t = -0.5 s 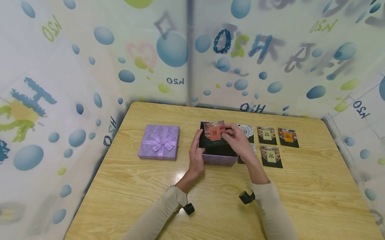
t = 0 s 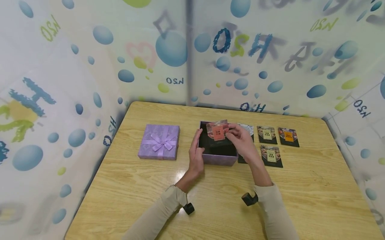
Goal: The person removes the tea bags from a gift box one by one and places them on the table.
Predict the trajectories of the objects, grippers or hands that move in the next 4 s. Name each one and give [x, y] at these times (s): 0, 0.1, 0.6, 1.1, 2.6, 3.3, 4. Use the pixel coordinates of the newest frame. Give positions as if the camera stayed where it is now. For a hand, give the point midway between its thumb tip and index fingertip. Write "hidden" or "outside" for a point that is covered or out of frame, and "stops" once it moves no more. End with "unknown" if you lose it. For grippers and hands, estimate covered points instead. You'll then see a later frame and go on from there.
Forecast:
red-labeled tea bag packet: [218, 133] [221, 133] [234, 134] [247, 136] [290, 154] [296, 159] [295, 159]
right hand: [224, 130] [226, 131] [240, 132] [253, 134] [296, 152] [304, 160] [302, 160]

